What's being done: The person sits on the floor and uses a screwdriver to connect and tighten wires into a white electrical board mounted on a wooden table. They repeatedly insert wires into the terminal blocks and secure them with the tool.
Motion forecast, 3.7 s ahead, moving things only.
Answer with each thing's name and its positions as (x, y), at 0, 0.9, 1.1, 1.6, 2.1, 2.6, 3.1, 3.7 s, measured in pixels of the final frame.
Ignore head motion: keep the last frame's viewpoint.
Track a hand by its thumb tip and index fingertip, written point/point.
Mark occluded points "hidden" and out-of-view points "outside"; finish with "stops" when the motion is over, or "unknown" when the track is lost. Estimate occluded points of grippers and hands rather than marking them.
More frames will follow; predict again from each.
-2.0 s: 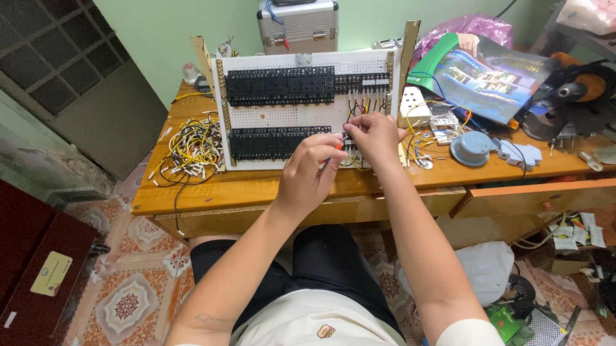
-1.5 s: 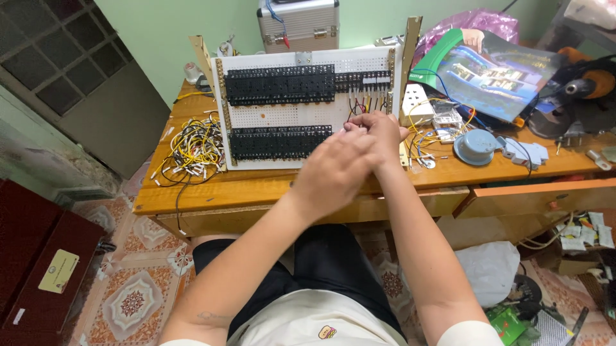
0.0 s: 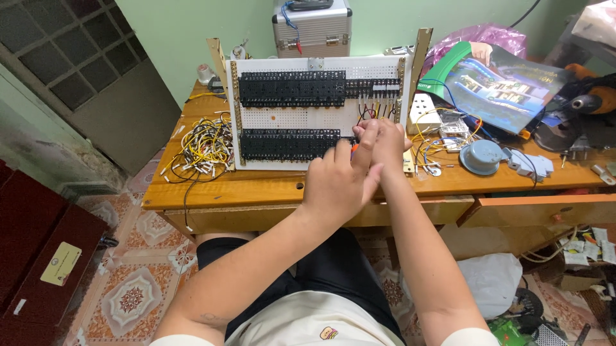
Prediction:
orange and blue screwdriver: (354, 148) (337, 170) (330, 177) (329, 181) (331, 168) (328, 176) (334, 157) (330, 151)
left hand: (380, 166)/(372, 129) (342, 178)/(333, 156) (332, 184)/(324, 164) (334, 186)/(327, 168) (338, 176)/(326, 163) (336, 182)/(326, 168) (343, 167)/(332, 154) (332, 168)/(325, 153)

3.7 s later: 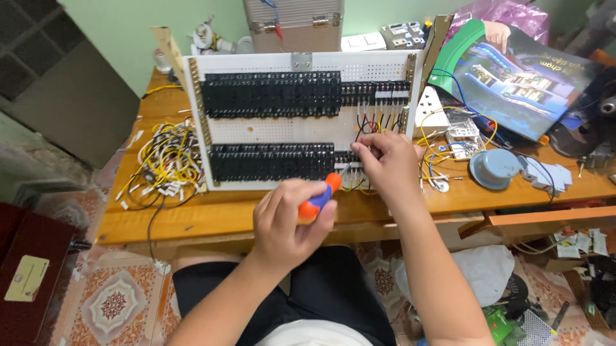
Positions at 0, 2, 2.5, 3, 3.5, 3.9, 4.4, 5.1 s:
orange and blue screwdriver: (330, 185) (309, 216) (307, 221) (302, 204) (338, 211) (346, 186) (354, 149) (376, 171)
short black wire: (361, 131) (363, 119) (364, 124) (364, 125) (366, 124) (367, 125) (369, 131) (373, 151)
left hand: (333, 206)/(324, 187) (288, 219)/(293, 222) (293, 225)/(286, 230) (288, 202)/(287, 210) (305, 212)/(304, 226) (319, 190)/(324, 202) (356, 178)/(356, 163) (389, 187)/(399, 156)
right hand: (354, 150)/(356, 145) (355, 129)/(353, 129) (356, 131)/(355, 134) (355, 133)/(356, 135) (358, 133)/(357, 134) (359, 134)/(359, 136) (361, 143)/(361, 144) (368, 168)/(369, 163)

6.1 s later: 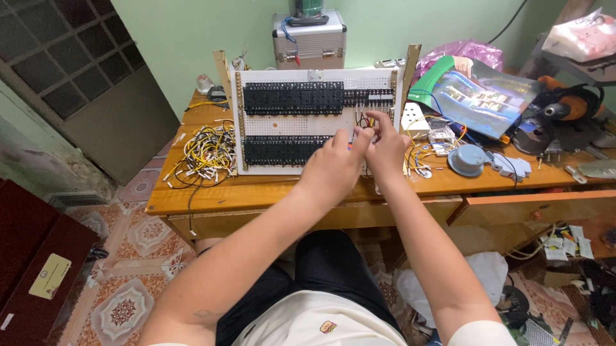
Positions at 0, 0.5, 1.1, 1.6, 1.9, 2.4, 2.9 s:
short black wire: (358, 120) (344, 116) (345, 117) (345, 116) (345, 116) (345, 115) hidden
left hand: (355, 155)/(367, 134) (340, 142)/(352, 127) (347, 147)/(356, 131) (353, 139)/(362, 128) (359, 146)/(374, 139) (357, 151)/(378, 142) (346, 153)/(379, 141)
right hand: (356, 130)/(369, 114) (346, 117)/(348, 109) (345, 114)/(345, 112) (349, 109)/(349, 106) (347, 112)/(346, 107) (346, 120)/(347, 107) (346, 118)/(346, 112)

